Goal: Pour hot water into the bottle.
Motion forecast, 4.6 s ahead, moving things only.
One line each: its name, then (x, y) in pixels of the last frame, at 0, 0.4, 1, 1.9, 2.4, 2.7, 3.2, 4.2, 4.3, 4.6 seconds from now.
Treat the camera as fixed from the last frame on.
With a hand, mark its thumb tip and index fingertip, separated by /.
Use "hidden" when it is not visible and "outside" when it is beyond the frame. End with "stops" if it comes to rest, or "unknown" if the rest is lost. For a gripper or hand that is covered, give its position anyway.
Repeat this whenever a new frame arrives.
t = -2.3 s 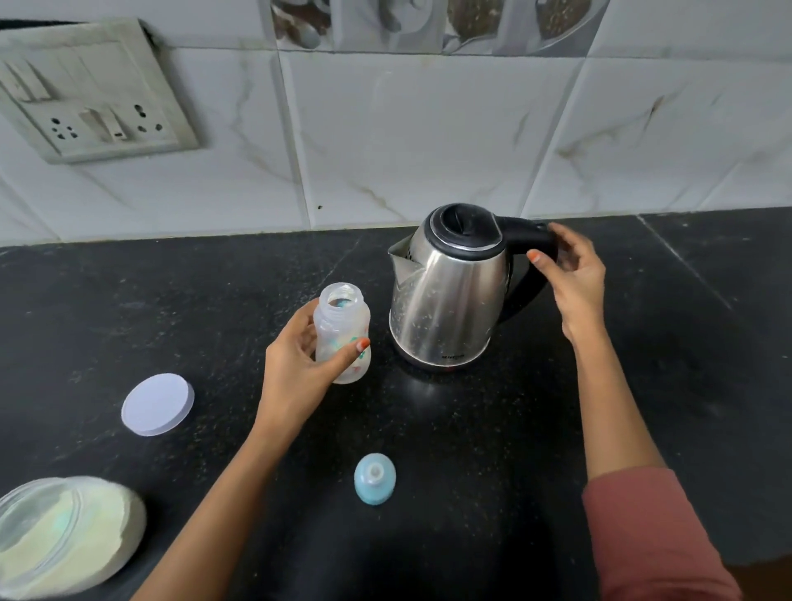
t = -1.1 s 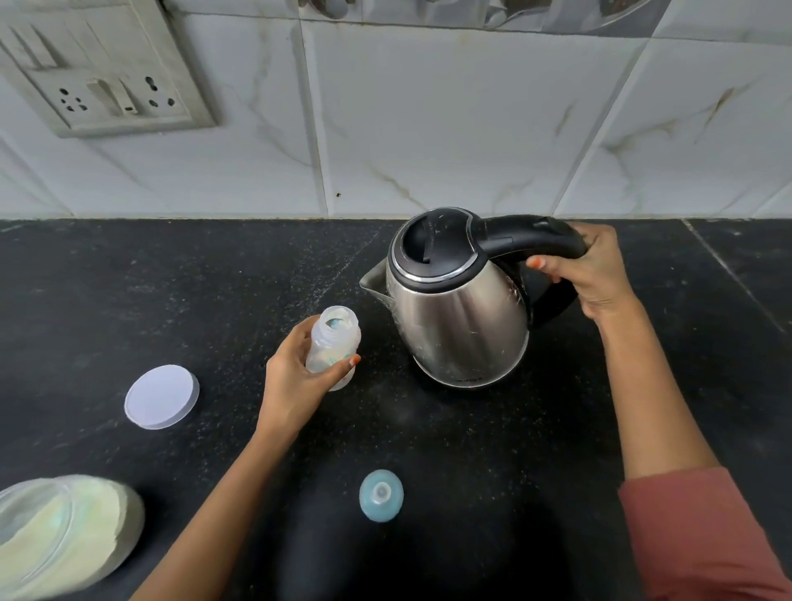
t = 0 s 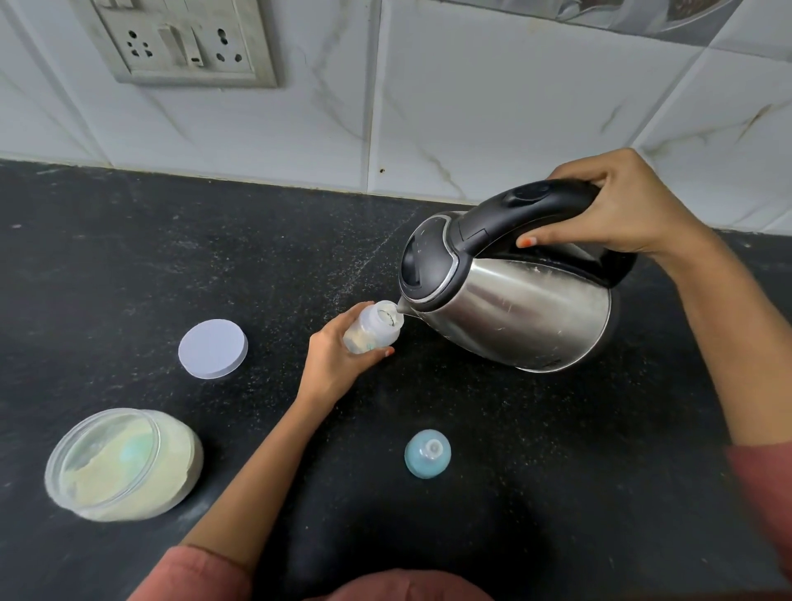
steel electric kettle with black handle: (514, 288) (510, 276) (511, 264) (524, 258) (524, 255) (527, 253) stops
right hand: (520, 239)/(534, 212) (502, 230)/(510, 199) (491, 221)/(503, 190) (506, 213)/(518, 182) (506, 210)/(516, 178) (510, 205)/(520, 173) (513, 210)/(519, 177) (508, 207)/(521, 174) stops

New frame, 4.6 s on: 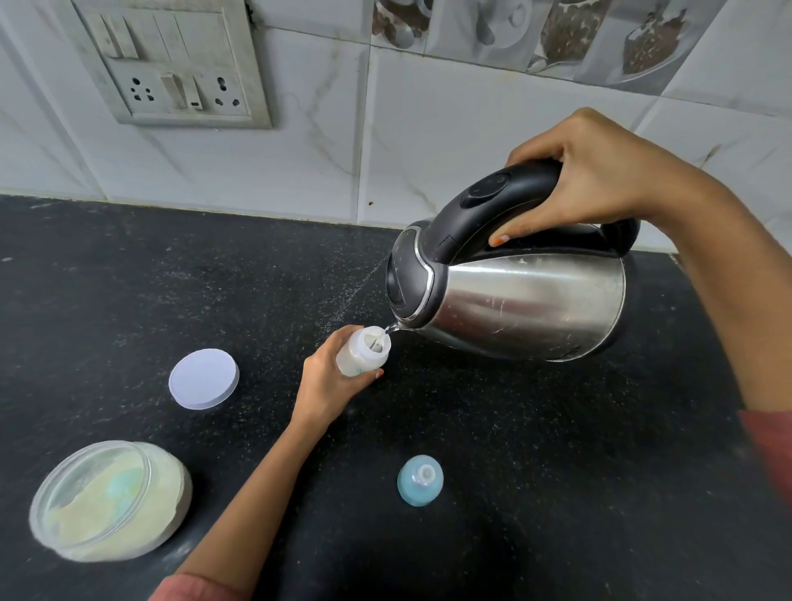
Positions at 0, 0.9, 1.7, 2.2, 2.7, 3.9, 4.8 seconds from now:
steel electric kettle with black handle: (510, 278) (515, 274) (517, 271) (517, 269) (521, 269) (519, 309) (555, 306)
clear plastic baby bottle: (363, 352) (365, 353) (365, 353) (363, 354) (365, 354) (374, 354) (374, 387)
left hand: (381, 373)/(364, 328) (383, 375)/(367, 330) (383, 375)/(365, 329) (383, 375)/(365, 329) (384, 375)/(366, 329) (396, 373)/(375, 327) (393, 410)/(376, 361)
right hand: (486, 240)/(498, 208) (493, 240)/(498, 203) (495, 237)/(496, 203) (494, 236)/(498, 201) (498, 233)/(501, 199) (543, 269)/(553, 239) (624, 283)/(637, 275)

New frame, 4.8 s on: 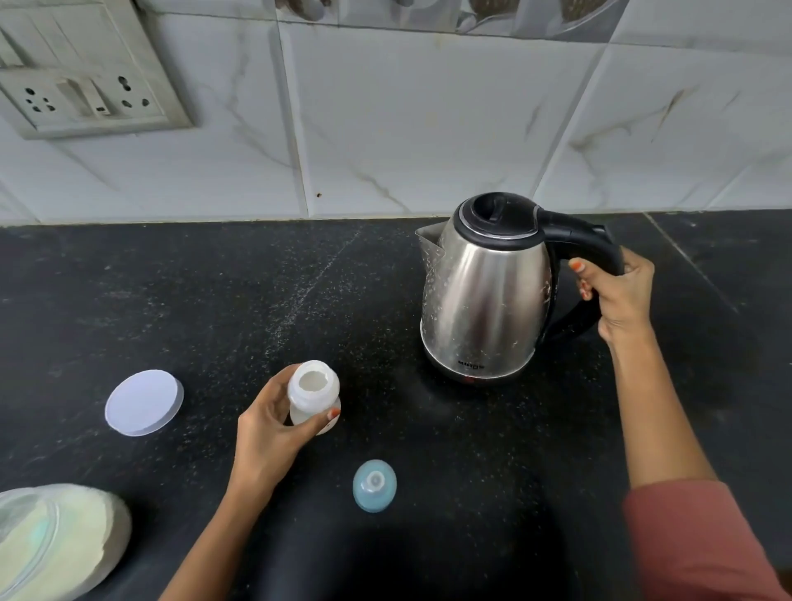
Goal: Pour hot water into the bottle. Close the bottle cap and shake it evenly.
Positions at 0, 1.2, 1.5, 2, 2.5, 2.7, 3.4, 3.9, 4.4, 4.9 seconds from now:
clear plastic baby bottle: (313, 395) (331, 398) (321, 421) (309, 499) (298, 519) (296, 519) (289, 529) (292, 527) stops
blue bottle cap with clear cover: (374, 486) (374, 486) (374, 486) (374, 486) (372, 485) (371, 472) (288, 512) (292, 508) stops
left hand: (337, 416)/(312, 368) (355, 422)/(329, 370) (345, 444)/(318, 393) (337, 520)/(303, 470) (324, 547)/(294, 490) (324, 547)/(293, 489) (322, 541)/(291, 484) stops
right hand: (569, 255)/(580, 247) (574, 270)/(583, 249) (576, 324)/(606, 297) (400, 481)/(405, 444) (364, 511)/(355, 453) (355, 498)/(356, 433) (275, 550)/(278, 456) (285, 564)/(288, 451) (272, 567)/(293, 453) (270, 565)/(287, 465)

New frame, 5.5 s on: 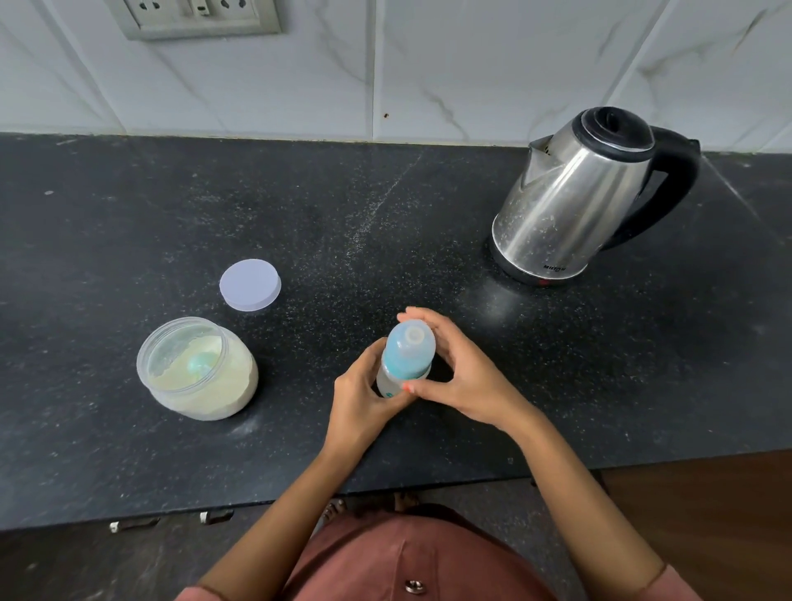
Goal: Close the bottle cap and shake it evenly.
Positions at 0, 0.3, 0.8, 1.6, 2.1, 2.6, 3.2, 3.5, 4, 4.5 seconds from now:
clear plastic baby bottle: (400, 372) (401, 372) (400, 373) (400, 373) (401, 371) (401, 374) (403, 374) (403, 374) (439, 347) (477, 328)
blue bottle cap with clear cover: (408, 348) (408, 349) (409, 349) (409, 349) (409, 349) (409, 349) (411, 349) (409, 349) (479, 297) (528, 279)
left hand: (425, 387)/(401, 337) (420, 389)/(401, 339) (422, 389)/(401, 338) (421, 389)/(398, 338) (424, 390)/(399, 337) (416, 388)/(398, 338) (417, 387)/(403, 339) (416, 392)/(403, 337) (369, 366)/(346, 316) (365, 334)/(340, 297)
right hand: (399, 388)/(400, 314) (394, 381)/(405, 327) (403, 382)/(400, 322) (389, 382)/(411, 331) (402, 385)/(392, 324) (386, 378)/(404, 329) (389, 380)/(404, 328) (387, 390)/(411, 319) (433, 335)/(446, 317) (505, 297)/(489, 287)

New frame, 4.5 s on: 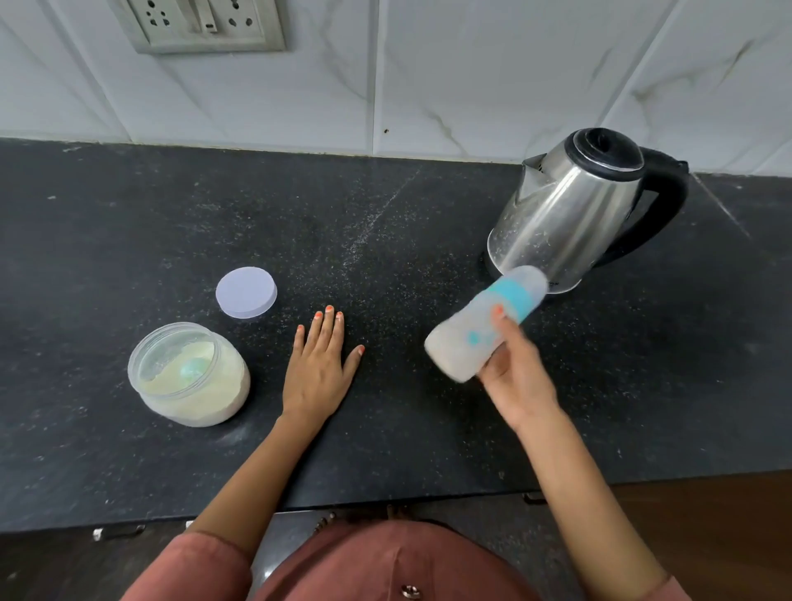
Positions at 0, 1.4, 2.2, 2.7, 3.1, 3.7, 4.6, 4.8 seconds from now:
clear plastic baby bottle: (468, 340) (489, 329) (429, 368) (459, 343) (468, 332) (434, 381) (444, 345) (454, 339)
blue bottle cap with clear cover: (519, 292) (545, 304) (467, 304) (512, 298) (524, 295) (474, 319) (499, 296) (505, 290)
right hand: (495, 310)/(481, 300) (518, 302)/(504, 297) (436, 345)/(431, 329) (475, 314)/(468, 305) (483, 310)/(479, 301) (439, 355)/(440, 341) (452, 322)/(453, 309) (465, 312)/(464, 300)

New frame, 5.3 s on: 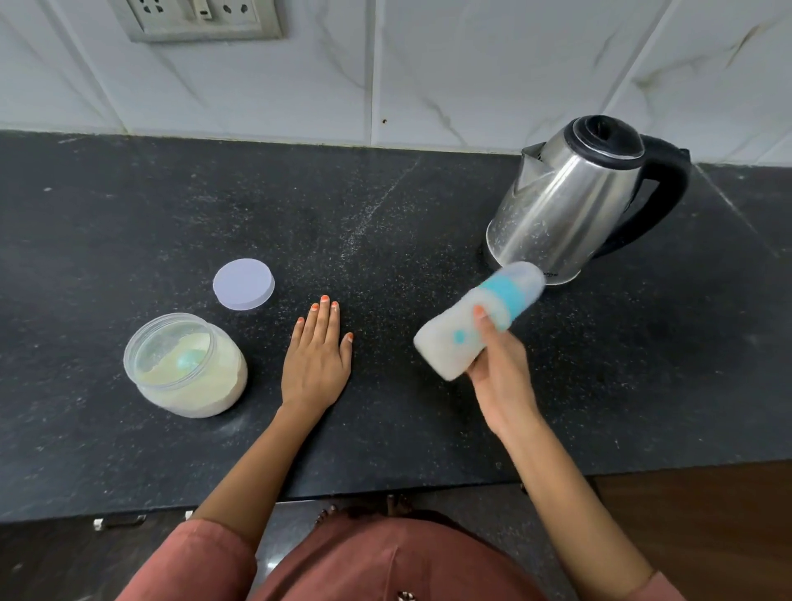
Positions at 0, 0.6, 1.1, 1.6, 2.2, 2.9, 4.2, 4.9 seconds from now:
clear plastic baby bottle: (460, 335) (461, 328) (427, 358) (427, 373) (422, 359) (438, 347) (464, 332) (446, 339)
blue bottle cap with clear cover: (514, 290) (514, 291) (475, 300) (463, 308) (467, 300) (490, 298) (520, 295) (500, 295)
right hand: (472, 310)/(469, 302) (488, 300)/(469, 295) (437, 334)/(435, 320) (434, 351)/(430, 330) (432, 341)/(425, 320) (448, 324)/(447, 310) (481, 306)/(476, 297) (460, 313)/(458, 303)

